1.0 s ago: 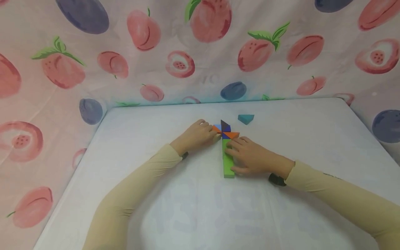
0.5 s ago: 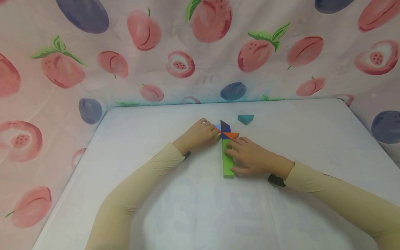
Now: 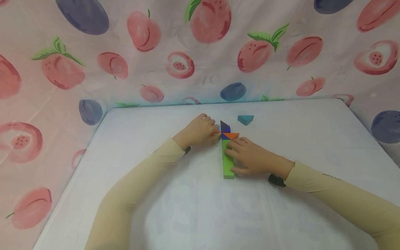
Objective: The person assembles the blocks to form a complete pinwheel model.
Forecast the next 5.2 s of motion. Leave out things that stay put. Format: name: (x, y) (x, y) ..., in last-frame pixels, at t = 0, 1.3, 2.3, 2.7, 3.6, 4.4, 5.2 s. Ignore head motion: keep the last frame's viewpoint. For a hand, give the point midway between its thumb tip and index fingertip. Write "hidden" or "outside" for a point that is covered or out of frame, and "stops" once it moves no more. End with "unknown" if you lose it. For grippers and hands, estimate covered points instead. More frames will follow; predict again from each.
teal block: (246, 119) (246, 121) (213, 114) (197, 123) (207, 149) (218, 146) (217, 143)
left hand: (218, 132) (248, 120) (212, 116) (195, 124) (207, 149) (213, 146) (212, 144)

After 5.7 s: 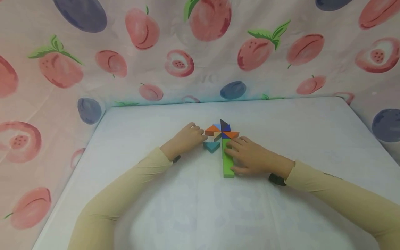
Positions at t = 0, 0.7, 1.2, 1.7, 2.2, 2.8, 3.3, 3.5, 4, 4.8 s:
teal block: (211, 147) (211, 146) (208, 144) (212, 142) (213, 142) (211, 144) hidden hidden hidden (204, 142)
natural wood triangle block: (217, 135) (217, 135) (217, 135) (217, 135) (218, 136) (217, 135) hidden hidden hidden (210, 140)
left hand: (204, 141) (212, 145) (208, 144) (213, 141) (217, 139) (213, 143) (216, 137) (220, 136) (218, 135) (206, 141)

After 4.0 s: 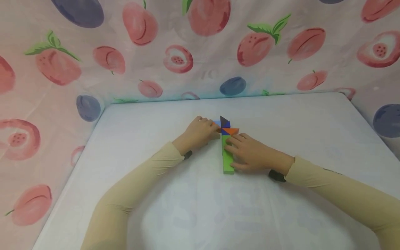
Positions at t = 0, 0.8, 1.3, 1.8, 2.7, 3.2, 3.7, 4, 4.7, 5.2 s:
teal block: hidden (203, 139) (207, 139) (212, 138) (213, 138) (211, 139) (211, 141) (211, 142) (211, 144) (216, 143)
natural wood triangle block: hidden (210, 137) (213, 136) (218, 134) (219, 134) (216, 136) (218, 135) stops
left hand: (217, 132) (206, 138) (209, 140) (214, 137) (218, 136) (216, 135) (218, 133) (218, 134) (215, 144) (220, 144)

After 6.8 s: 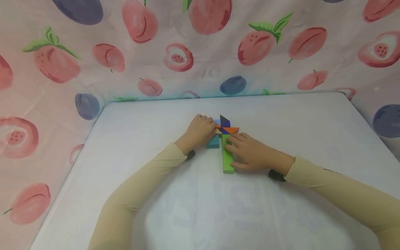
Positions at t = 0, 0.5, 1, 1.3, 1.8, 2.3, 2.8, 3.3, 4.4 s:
left hand: (216, 129) (221, 131) (216, 136) (214, 140) (214, 136) (215, 142) (218, 134) (217, 132) (214, 144)

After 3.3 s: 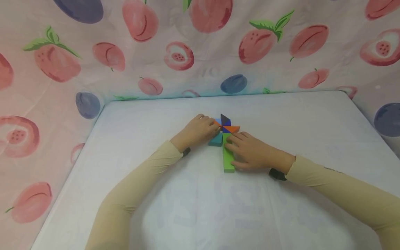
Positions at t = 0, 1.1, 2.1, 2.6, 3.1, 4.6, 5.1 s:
left hand: (218, 131) (214, 143) (214, 138) (214, 137) (211, 138) (217, 141) (212, 132)

